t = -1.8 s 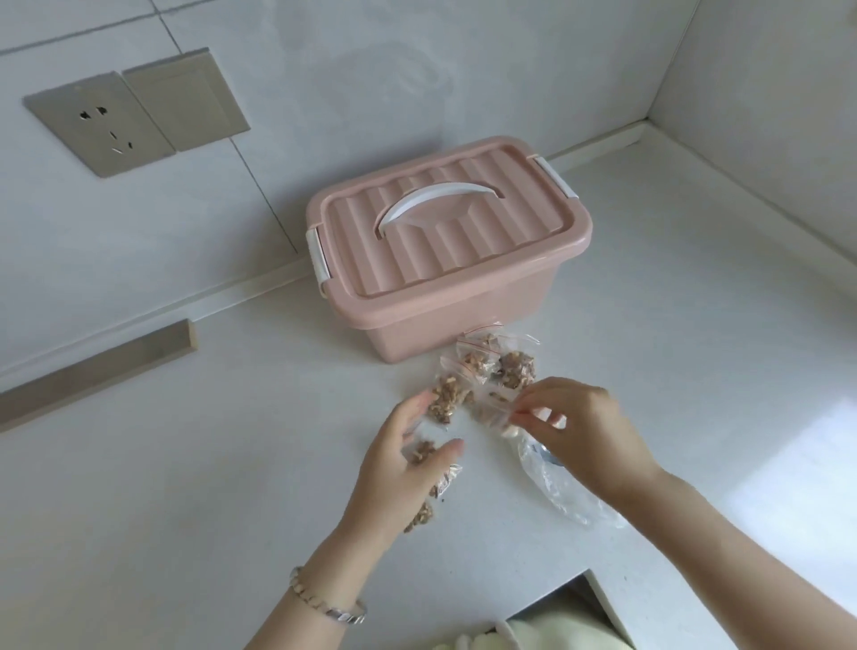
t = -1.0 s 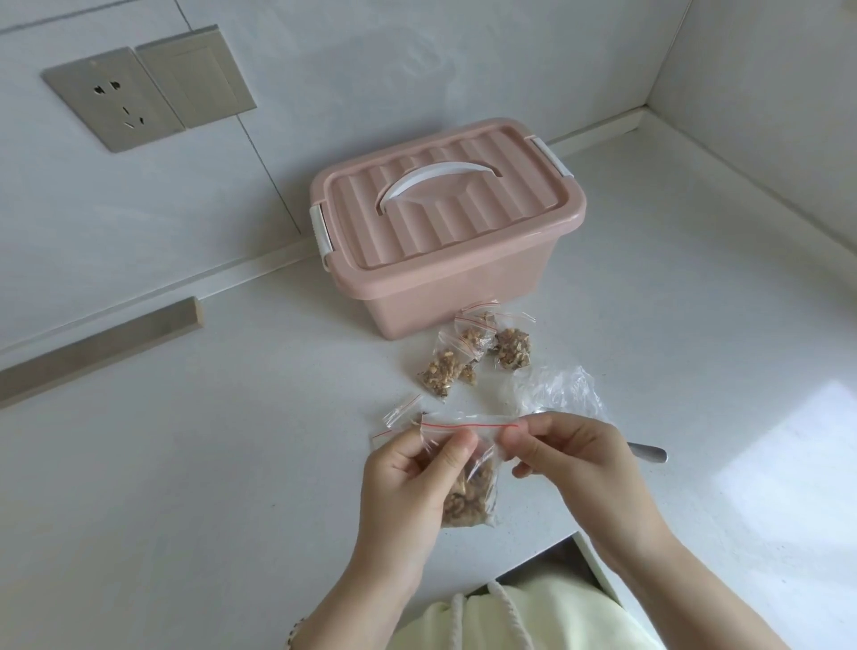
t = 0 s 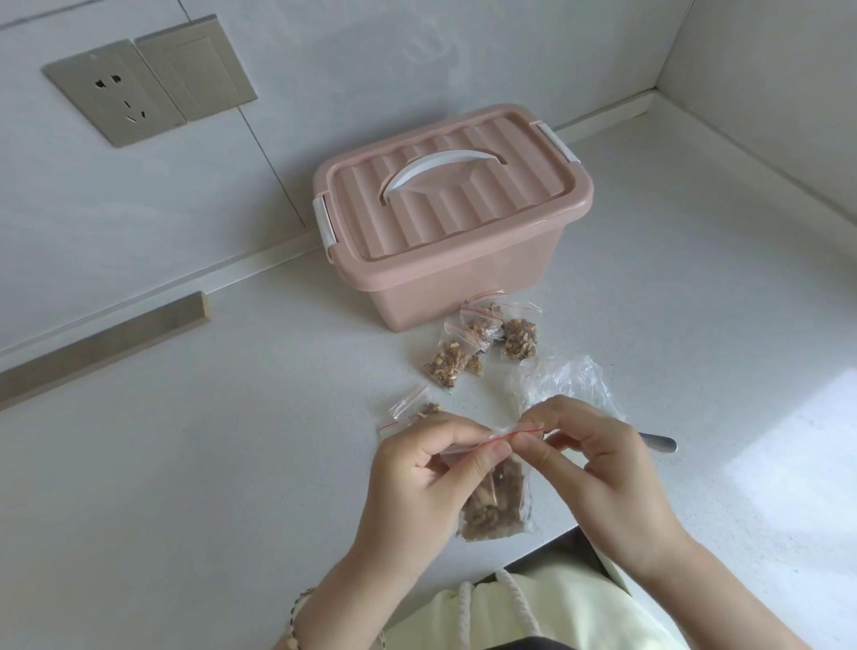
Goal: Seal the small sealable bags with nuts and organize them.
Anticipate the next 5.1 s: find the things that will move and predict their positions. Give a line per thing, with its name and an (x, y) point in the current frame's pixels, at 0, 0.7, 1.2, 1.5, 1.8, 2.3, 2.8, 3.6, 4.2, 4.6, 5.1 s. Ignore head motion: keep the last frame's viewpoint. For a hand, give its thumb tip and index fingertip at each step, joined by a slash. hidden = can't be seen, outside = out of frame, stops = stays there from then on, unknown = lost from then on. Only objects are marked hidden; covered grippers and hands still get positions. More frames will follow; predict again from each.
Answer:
small zip bag of nuts: (491, 490) (498, 487) (508, 476) (509, 474) (507, 494) (512, 473) (488, 458) (461, 455) stops
small zip bag of nuts: (450, 359) (450, 359) (450, 359) (450, 359) (450, 359) (450, 359) (450, 359) (458, 395) (486, 469) stops
left hand: (511, 444)/(510, 442) (508, 453)/(493, 434) (501, 440)/(505, 428) (512, 447)/(521, 437) (511, 449)/(514, 431) (483, 452)/(482, 447) (462, 434)/(464, 439) (469, 388)/(463, 362) (490, 426)/(498, 424) (502, 419)/(503, 414) (505, 428)/(509, 428)
right hand: (512, 433)/(500, 442) (531, 440)/(511, 442) (515, 429)/(521, 437) (528, 436)/(514, 438) (518, 444)/(502, 446) (532, 438)/(519, 447) (498, 356)/(495, 344) (476, 392)/(471, 390) (512, 424)/(510, 431) (502, 422)/(499, 430) (497, 428)/(493, 434)

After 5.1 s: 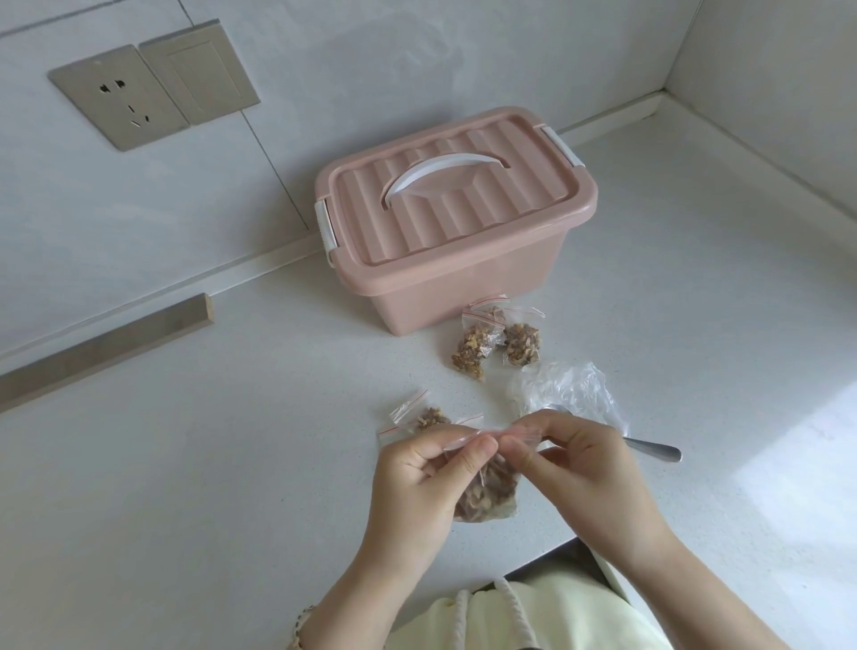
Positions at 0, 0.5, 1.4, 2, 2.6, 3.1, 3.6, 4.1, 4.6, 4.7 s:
small zip bag of nuts: (486, 482) (490, 470) (496, 470) (486, 451) (422, 371) (444, 399) stops
small zip bag of nuts: (473, 348) (473, 348) (473, 348) (473, 348) (473, 344) (493, 343) (508, 448) (503, 463) (504, 471) (504, 470)
left hand: (502, 440)/(506, 439) (475, 437)/(478, 426) (498, 444)/(505, 433) (480, 430)/(480, 426) (410, 372)/(415, 364) (467, 382)/(454, 344) (516, 411)/(519, 407) (517, 415)/(512, 409) (512, 425)/(513, 414) (519, 423)/(509, 414)
right hand: (494, 439)/(490, 445) (510, 436)/(498, 437) (503, 452)/(496, 457) (506, 438)/(512, 444) (488, 312)/(504, 305) (505, 337)/(503, 338) (516, 416)/(520, 420) (518, 421)/(518, 428) (525, 424)/(526, 433) (522, 424)/(518, 428)

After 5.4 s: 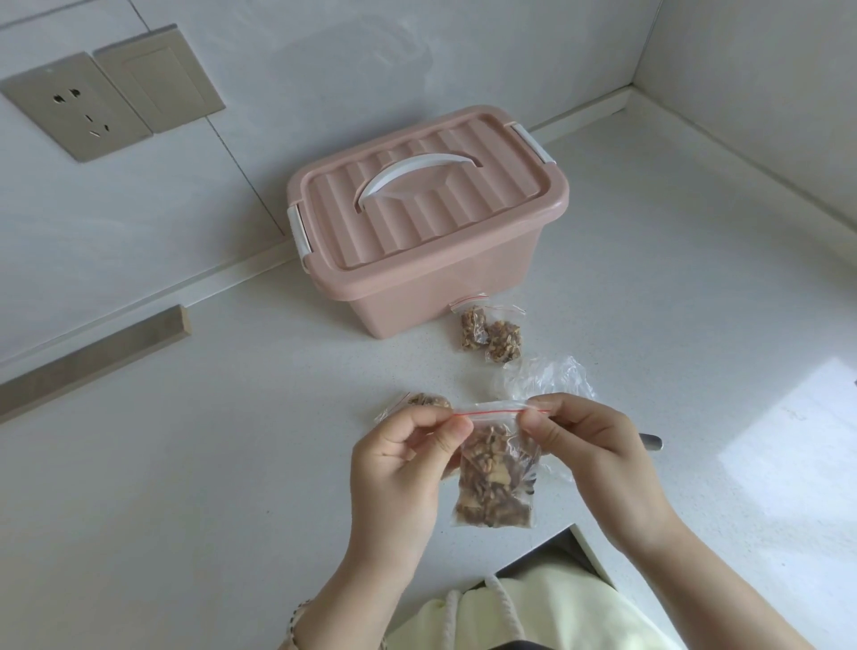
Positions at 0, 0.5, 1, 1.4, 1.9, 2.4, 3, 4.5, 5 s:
small zip bag of nuts: (497, 470) (503, 473) (493, 492) (488, 497) (488, 477) (458, 427) (406, 370) (402, 392) (402, 392)
small zip bag of nuts: (503, 338) (503, 338) (503, 338) (503, 338) (503, 338) (503, 338) (504, 348) (485, 483) (484, 479)
left hand: (481, 415)/(473, 421) (484, 427)/(490, 411) (492, 437)/(495, 437) (494, 448)/(497, 463) (475, 441)/(476, 452) (447, 402)/(452, 410) (395, 369)/(404, 364) (507, 430)/(500, 429) (506, 432)/(494, 427)
right hand: (521, 419)/(510, 431) (509, 416)/(508, 433) (490, 445)/(481, 440) (491, 446)/(490, 450) (515, 445)/(510, 437) (490, 395)/(499, 396) (518, 322)/(521, 321) (512, 436)/(516, 453) (494, 432)/(496, 443)

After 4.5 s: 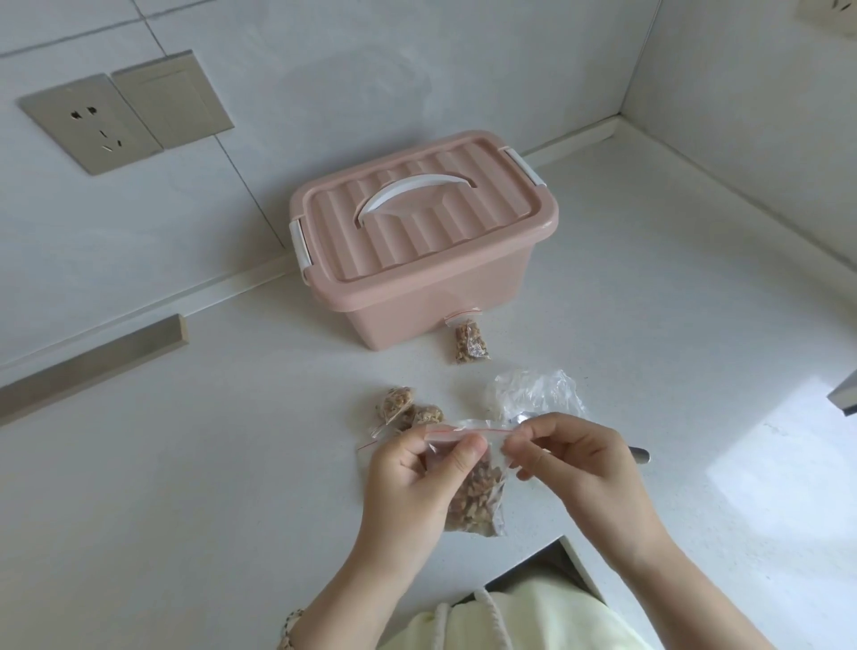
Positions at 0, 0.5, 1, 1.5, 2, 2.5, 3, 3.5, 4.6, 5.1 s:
small zip bag of nuts: (475, 488) (474, 483) (477, 478) (468, 462) (495, 449) (455, 435) (367, 363) (366, 395) (365, 415) (365, 415)
small zip bag of nuts: (469, 339) (469, 339) (469, 339) (469, 339) (469, 339) (469, 339) (468, 338) (465, 340) (471, 481) (487, 501)
left hand: (496, 434)/(489, 433) (495, 436)/(484, 433) (498, 436)/(492, 425) (482, 450)/(436, 450) (495, 442)/(502, 417) (457, 408)/(474, 398) (357, 368)/(367, 351) (391, 385)/(380, 360) (490, 437)/(484, 425) (518, 458)/(515, 449)
right hand: (501, 441)/(504, 457) (484, 436)/(486, 447) (481, 434)/(488, 444) (490, 429)/(493, 440) (507, 421)/(502, 424) (460, 416)/(470, 419) (467, 313)/(484, 330) (474, 331)/(473, 333) (503, 432)/(501, 450) (499, 446)/(498, 457)

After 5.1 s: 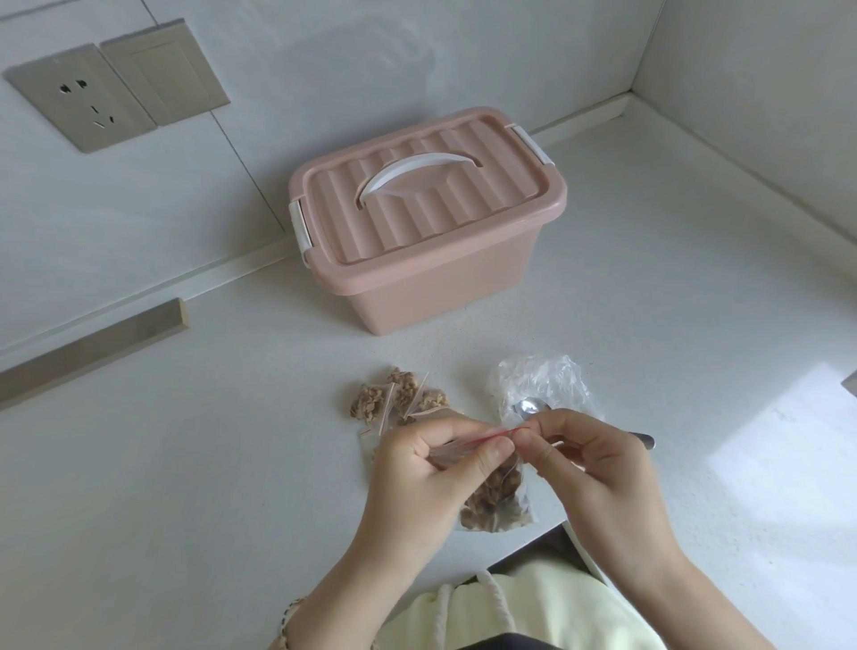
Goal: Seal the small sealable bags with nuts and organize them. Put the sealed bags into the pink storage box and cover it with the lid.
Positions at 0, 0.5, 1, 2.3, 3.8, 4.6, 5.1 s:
small zip bag of nuts: (493, 488) (494, 498) (498, 477) (491, 489) (482, 474) (463, 416) (456, 388)
left hand: (524, 444)/(522, 435) (520, 447)/(515, 439) (486, 438)/(485, 429) (485, 445)/(485, 435) (494, 434)/(498, 425) (446, 382)/(432, 387) (351, 299)/(322, 271)
right hand: (504, 432)/(504, 443) (498, 424)/(500, 441) (524, 415)/(520, 434) (483, 452)/(479, 450) (500, 440)/(493, 442) (468, 383)/(469, 385) (462, 336)/(463, 343)

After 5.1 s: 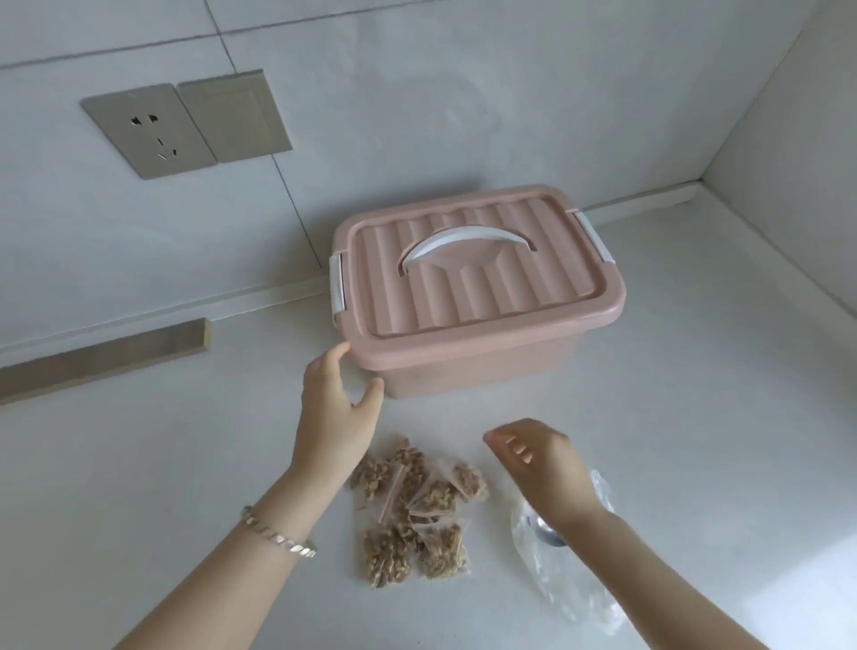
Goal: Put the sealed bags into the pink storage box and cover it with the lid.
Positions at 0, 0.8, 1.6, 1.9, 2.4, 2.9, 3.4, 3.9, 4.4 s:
small zip bag of nuts: (434, 496) (434, 496) (434, 496) (434, 496) (434, 496) (434, 496) (434, 496) (434, 496) (453, 504)
small zip bag of nuts: (467, 480) (467, 480) (467, 480) (467, 480) (467, 480) (467, 480) (467, 480) (465, 478) (528, 463)
pink lid with white handle: (474, 273) (482, 316) (480, 319) (479, 320) (497, 273) (793, 370) (729, 429) (729, 444) (729, 444)
pink storage box: (477, 332) (480, 366) (481, 367) (481, 369) (484, 368) (479, 348) (485, 341) stops
left hand: (374, 378)/(350, 342) (349, 332)/(340, 323) (301, 367)/(311, 361) (362, 364)/(340, 351) (345, 368)/(339, 349) (413, 413)/(384, 374) (419, 405)/(388, 366) (397, 516)/(409, 490) (444, 485)/(446, 486)
right hand: (486, 437)/(486, 443) (613, 285)/(630, 327) (522, 426)/(522, 381) (520, 421)/(521, 380) (520, 335)/(528, 294) (715, 391)/(726, 404) (653, 451)/(651, 442) (459, 471)/(465, 457) (554, 453)/(550, 451)

